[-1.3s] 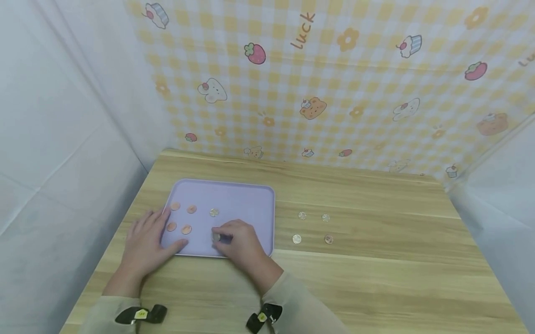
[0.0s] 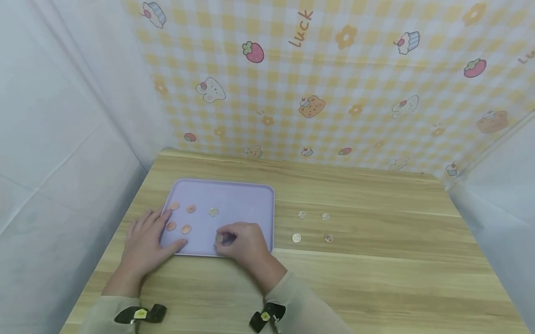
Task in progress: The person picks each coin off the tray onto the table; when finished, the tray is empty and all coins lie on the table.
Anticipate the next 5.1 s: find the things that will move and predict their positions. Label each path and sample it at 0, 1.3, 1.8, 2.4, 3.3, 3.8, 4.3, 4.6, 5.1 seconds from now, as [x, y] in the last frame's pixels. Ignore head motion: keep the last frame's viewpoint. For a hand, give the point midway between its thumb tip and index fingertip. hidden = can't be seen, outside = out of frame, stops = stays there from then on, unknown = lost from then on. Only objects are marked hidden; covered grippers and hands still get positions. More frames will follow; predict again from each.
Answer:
silver coin: [220, 238] [316, 218] [345, 218] [343, 218] hidden hidden [339, 219] stops
right hand: [213, 240] [312, 219] [341, 218] [339, 219] [339, 216] [326, 208] [279, 205] [259, 209] [228, 213]

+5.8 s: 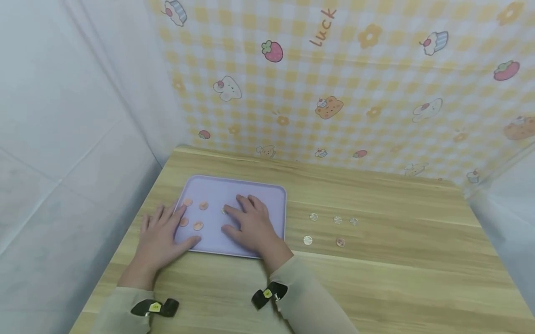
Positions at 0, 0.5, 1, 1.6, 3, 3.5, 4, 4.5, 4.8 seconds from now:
pale gold coin: [225, 210] [230, 216] [232, 219] [228, 222] [228, 221] [227, 223] [230, 220] [237, 217] [243, 221]
right hand: [219, 217] [225, 217] [227, 220] [221, 224] [223, 223] [223, 225] [223, 222] [229, 217] [235, 222]

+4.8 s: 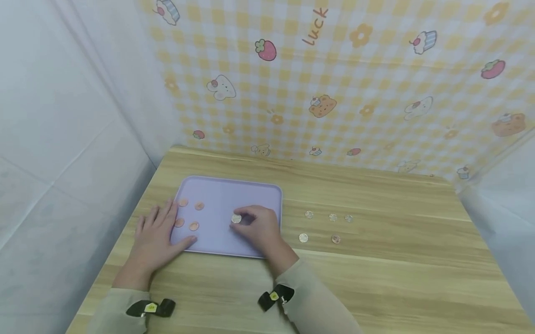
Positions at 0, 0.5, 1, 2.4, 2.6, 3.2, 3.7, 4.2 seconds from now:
pale gold coin: [237, 219] [266, 221] [308, 226] [350, 241] stops
right hand: [229, 220] [259, 222] [301, 229] [348, 245] [348, 245] [347, 244] [339, 237] [305, 230]

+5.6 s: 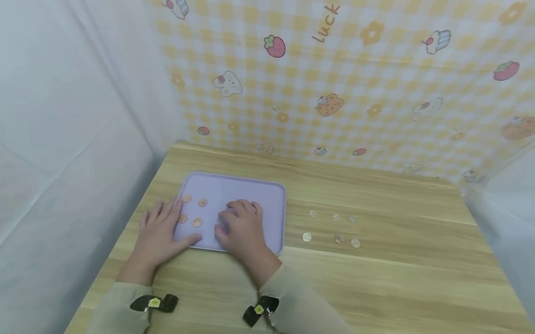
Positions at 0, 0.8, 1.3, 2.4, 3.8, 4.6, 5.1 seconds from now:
copper coin: [197, 222] [204, 225] [208, 227] [209, 223] [226, 216] [294, 209] [348, 211]
right hand: [214, 222] [200, 227] [203, 227] [201, 224] [220, 217] [288, 208] [343, 211]

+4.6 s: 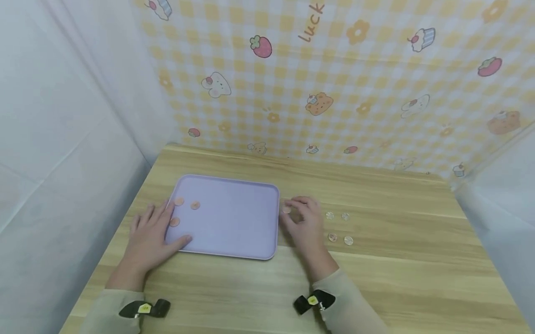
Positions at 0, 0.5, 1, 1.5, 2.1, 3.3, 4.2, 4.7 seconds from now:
copper coin: [286, 210] [340, 210] [373, 219] [371, 221] [369, 223] hidden [372, 221] [372, 221]
right hand: [280, 209] [335, 210] [369, 219] [371, 222] [370, 225] [360, 217] [281, 207] [246, 208]

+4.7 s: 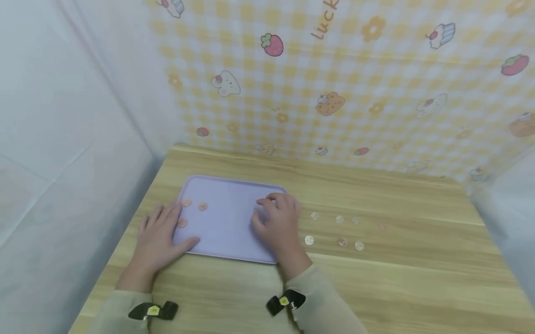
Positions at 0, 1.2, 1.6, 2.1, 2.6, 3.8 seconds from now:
copper coin: [203, 206] [203, 206] [206, 212] [214, 220] stops
right hand: [254, 209] [201, 219] [200, 221] [208, 220] [209, 225] [208, 218]

